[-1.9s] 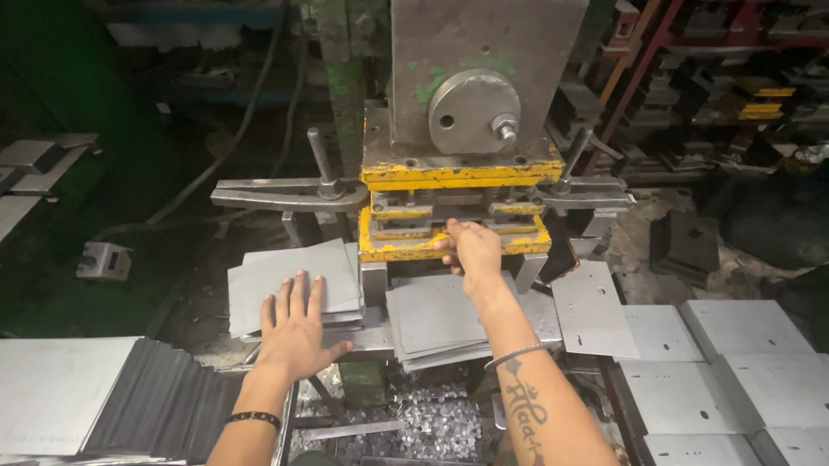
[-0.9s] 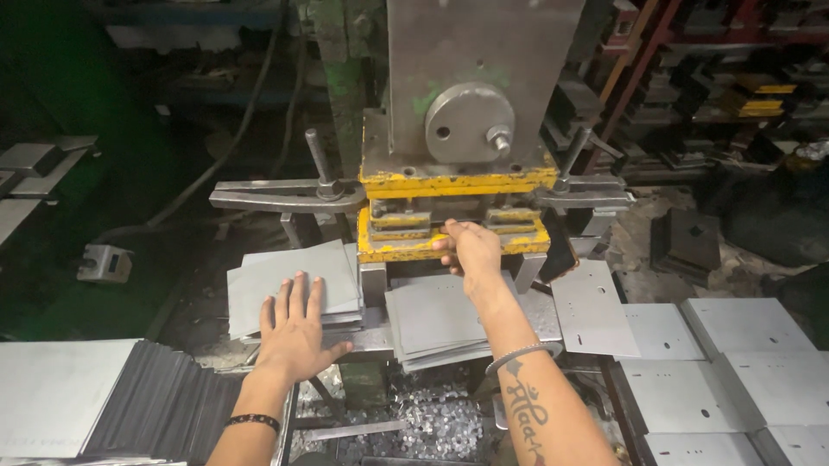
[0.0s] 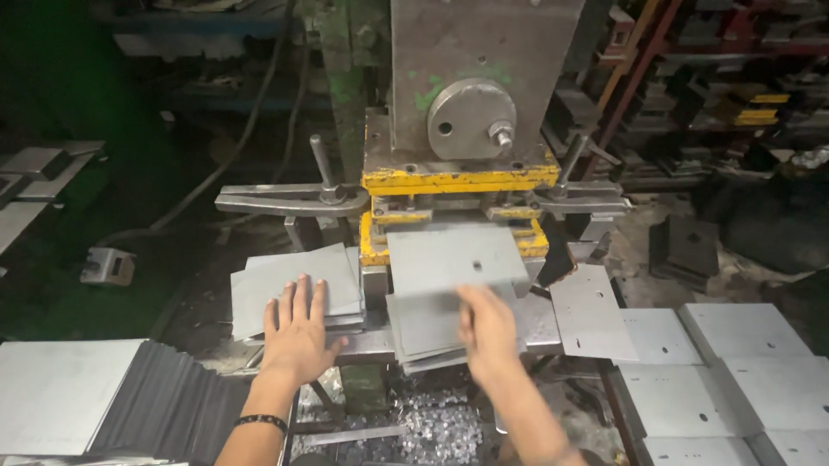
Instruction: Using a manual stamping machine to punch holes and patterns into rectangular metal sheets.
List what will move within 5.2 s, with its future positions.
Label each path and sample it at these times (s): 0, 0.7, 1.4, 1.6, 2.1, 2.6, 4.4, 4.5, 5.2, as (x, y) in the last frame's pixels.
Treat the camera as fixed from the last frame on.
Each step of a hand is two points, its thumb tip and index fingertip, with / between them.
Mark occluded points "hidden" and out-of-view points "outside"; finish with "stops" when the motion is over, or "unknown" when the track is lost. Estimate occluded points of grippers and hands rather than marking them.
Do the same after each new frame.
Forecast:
grey metal sheet: (456, 260) (455, 314) (455, 314) (455, 314) (455, 314) (455, 314) hidden hidden hidden
grey metal sheet: (295, 287) (381, 347) (453, 240) (453, 235) (456, 231) (455, 231) (460, 311) stops
left hand: (342, 342)/(317, 280) (380, 287)/(358, 301) (351, 340)/(308, 276) (349, 341)/(309, 276) (349, 341)/(307, 276) (349, 339)/(307, 276) (349, 336)/(309, 272) (348, 333)/(309, 269) (332, 337)/(301, 273)
right hand: (464, 291)/(464, 300) (402, 411)/(390, 367) (460, 255)/(452, 254) (457, 245)/(449, 249) (458, 227)/(453, 232) (459, 225)/(451, 233) (464, 419)/(460, 437) (486, 425)/(484, 435) (447, 376)/(443, 374)

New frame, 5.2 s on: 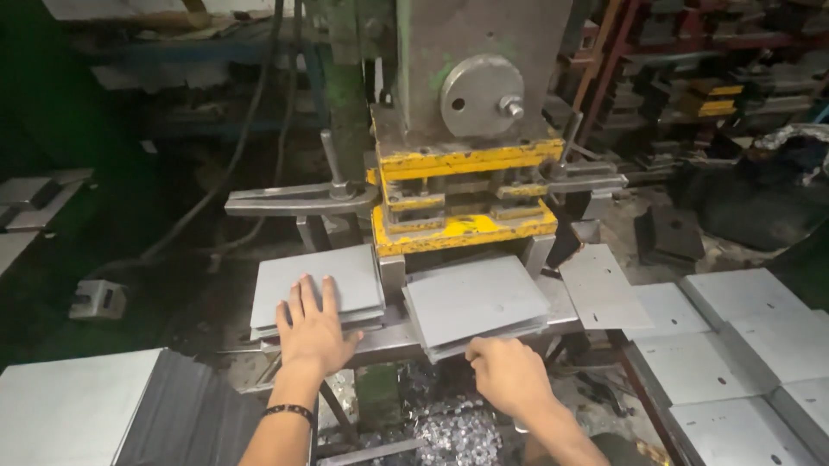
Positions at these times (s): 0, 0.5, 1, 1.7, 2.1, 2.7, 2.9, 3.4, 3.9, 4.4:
stack of punched metal sheets: (477, 304) (477, 304) (477, 304) (487, 304) (492, 308) (498, 320) (507, 330) (519, 340) (529, 316) (501, 263)
left hand: (359, 338)/(323, 278) (353, 336)/(328, 280) (471, 279)/(461, 278) (473, 272)/(443, 267) (478, 279)/(445, 275) (463, 312)/(446, 314) (475, 341)/(454, 337) (464, 373)/(461, 385) (498, 362)/(484, 337) (485, 293)/(459, 259)
right hand: (478, 362)/(473, 361) (493, 388)/(483, 388) (492, 366)/(481, 363) (499, 329)/(482, 340) (505, 325)/(500, 340) (521, 327)/(507, 331) (525, 329)/(513, 338) (535, 327)/(524, 350) (539, 321)/(533, 321) (511, 288)/(507, 272)

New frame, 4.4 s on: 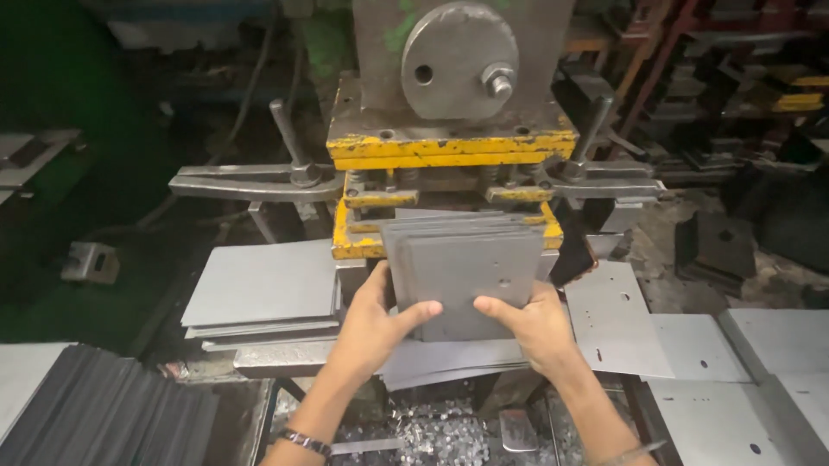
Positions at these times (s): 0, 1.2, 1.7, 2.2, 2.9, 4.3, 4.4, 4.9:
stack of punched metal sheets: (462, 278) (451, 294) (453, 286) (454, 282) (450, 284) (710, 353) (709, 343) (725, 305)
left hand: (439, 315)/(417, 267) (442, 306)/(427, 277) (448, 309)/(399, 225) (454, 294)/(413, 215) (442, 313)/(427, 271) (713, 289)/(644, 314) (711, 284)/(646, 315) (758, 271)/(692, 281)
right hand: (481, 305)/(482, 283) (470, 320)/(478, 282) (467, 308)/(504, 217) (458, 292)/(485, 212) (464, 313)/(470, 276) (803, 373)/(735, 366) outside/(802, 393) (783, 420)/(805, 412)

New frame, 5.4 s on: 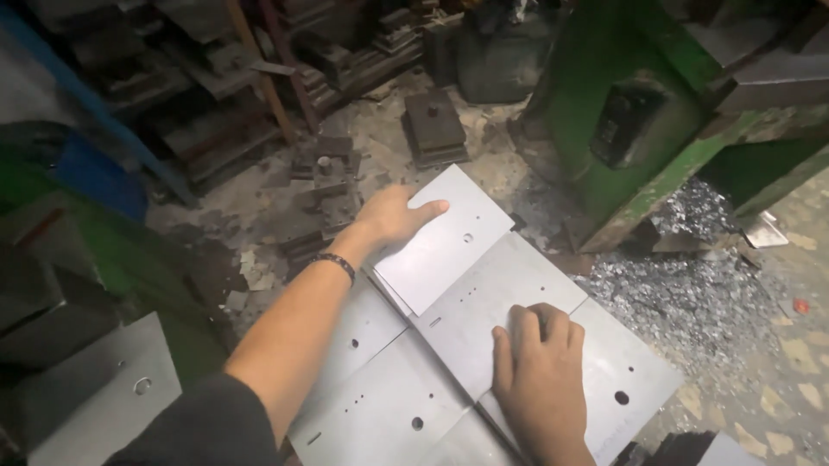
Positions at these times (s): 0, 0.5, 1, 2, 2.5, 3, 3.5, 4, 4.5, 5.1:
stack of punched metal sheets: (438, 241) (440, 240) (441, 240) (424, 235) (435, 239) (437, 235) (428, 240) (439, 235) (499, 197) (499, 197)
left hand: (449, 205)/(423, 202) (433, 220)/(433, 191) (467, 268)/(442, 190) (513, 233)/(504, 218) (384, 239)/(400, 247) (410, 242)/(415, 253) (394, 249)/(409, 259) (421, 251)/(416, 267) (410, 338)/(408, 333) (16, 453)/(9, 418)
right hand: (499, 335)/(516, 311) (502, 325)/(518, 305) (501, 327)/(516, 308) (499, 328)/(515, 308) (507, 326)/(524, 306) (506, 324)/(520, 307) (481, 195)/(496, 197) (495, 207)/(505, 206) (530, 208)/(535, 205) outside/(272, 463)

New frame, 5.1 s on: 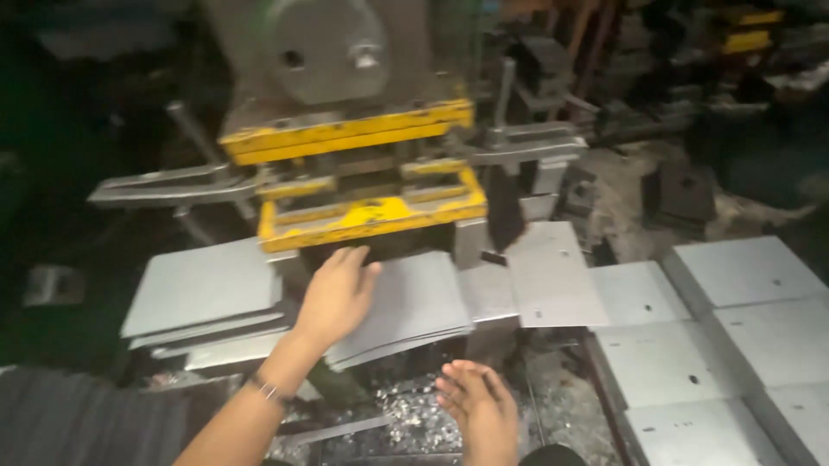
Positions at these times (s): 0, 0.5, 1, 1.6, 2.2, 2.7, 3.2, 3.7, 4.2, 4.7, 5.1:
stack of punched metal sheets: (402, 308) (367, 327) (360, 357) (386, 383) (341, 290) (332, 280) (338, 303) (343, 291) (672, 336) (686, 345) (674, 335)
left hand: (374, 267)/(365, 249) (347, 292)/(337, 291) (318, 370)/(301, 351) (356, 413)/(360, 400) (312, 310)/(301, 273) (315, 291)/(302, 250) (331, 321)/(307, 276) (346, 326)/(336, 293) (615, 320)/(585, 311) (655, 336)/(651, 344) (640, 325)/(639, 327)
right hand: (470, 369)/(462, 365) (397, 373)/(388, 380) (364, 353)/(369, 354) (388, 392)/(406, 381) (353, 312)/(363, 282) (346, 293)/(362, 235) (340, 327)/(362, 258) (387, 315)/(398, 281) (686, 337)/(678, 343) (721, 346)/(718, 361) (701, 346)/(702, 398)

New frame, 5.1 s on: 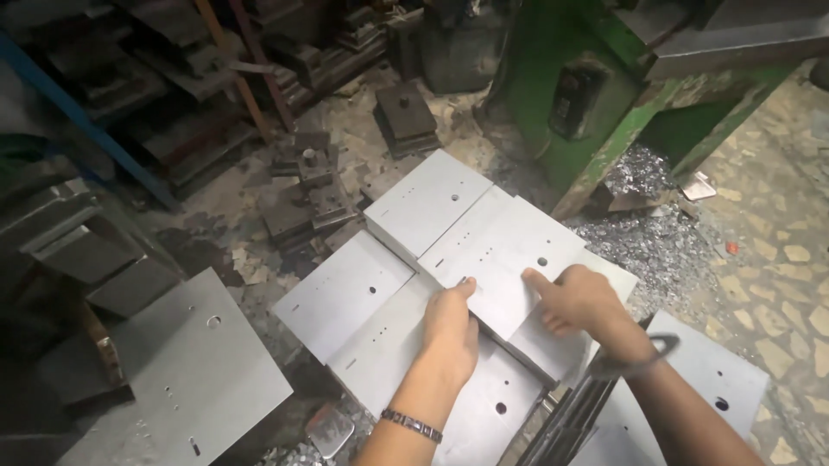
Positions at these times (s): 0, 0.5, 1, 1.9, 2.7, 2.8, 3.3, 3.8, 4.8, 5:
stack of punched metal sheets: (505, 263) (501, 260) (501, 252) (490, 256) (482, 259) (487, 256) (503, 255) (492, 253) (473, 246) (484, 243)
left hand: (470, 278)/(473, 273) (465, 275)/(468, 263) (460, 276)/(458, 262) (441, 248)/(442, 257) (448, 250)/(461, 248) (435, 251)/(435, 248) (428, 173)/(388, 158) (440, 192)/(421, 174) (417, 254)/(432, 260) (465, 252)/(470, 274)
right hand: (527, 268)/(547, 314) (538, 260)/(539, 268) (547, 267)/(560, 263) (535, 179)/(556, 156) (516, 209)/(532, 216) (537, 201)/(562, 192) (539, 247)/(545, 273) (527, 248)/(520, 264) (519, 197)/(556, 170) (527, 195)/(550, 212)

